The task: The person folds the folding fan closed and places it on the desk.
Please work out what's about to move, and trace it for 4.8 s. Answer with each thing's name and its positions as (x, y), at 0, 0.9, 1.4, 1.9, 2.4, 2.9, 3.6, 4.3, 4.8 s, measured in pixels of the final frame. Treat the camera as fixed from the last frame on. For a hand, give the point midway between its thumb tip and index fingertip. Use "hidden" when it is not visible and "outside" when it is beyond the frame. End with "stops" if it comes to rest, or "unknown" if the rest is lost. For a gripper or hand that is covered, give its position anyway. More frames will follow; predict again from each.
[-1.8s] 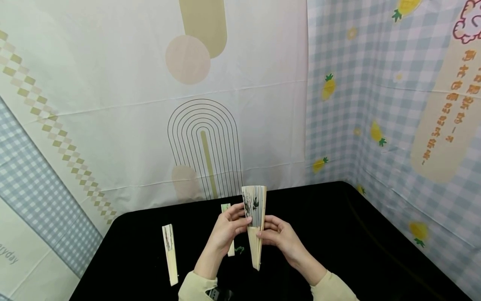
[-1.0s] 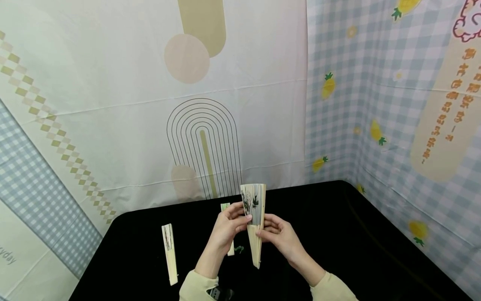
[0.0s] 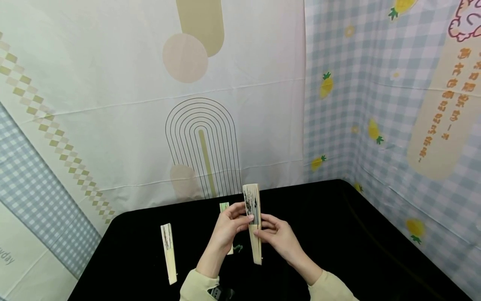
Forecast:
folding fan with black ink painting: (254, 223) (261, 218) (270, 201) (282, 187) (289, 178) (290, 182) (290, 189) (288, 193) (288, 197)
left hand: (253, 208) (260, 198) (270, 182) (281, 165) (288, 153) (289, 159) (287, 168) (286, 174) (285, 178)
right hand: (256, 222) (262, 223) (273, 217) (284, 207) (291, 196) (293, 198) (295, 201) (293, 205) (292, 207)

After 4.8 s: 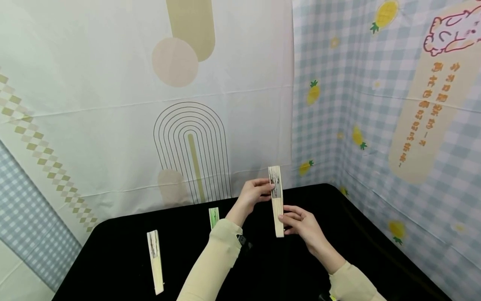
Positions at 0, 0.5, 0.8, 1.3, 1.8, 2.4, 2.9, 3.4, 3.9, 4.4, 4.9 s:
folding fan with black ink painting: (277, 201) (278, 203) (279, 203) (280, 205) (282, 208) (284, 211) (284, 214) (284, 216) (285, 217) (285, 220) (284, 221)
left hand: (275, 182) (276, 185) (277, 187) (278, 189) (280, 194) (282, 199) (282, 203) (282, 207) (283, 210) (283, 214) (283, 217)
right hand: (282, 211) (282, 213) (283, 213) (285, 214) (287, 216) (288, 219) (289, 220) (289, 222) (289, 224) (290, 226) (289, 228)

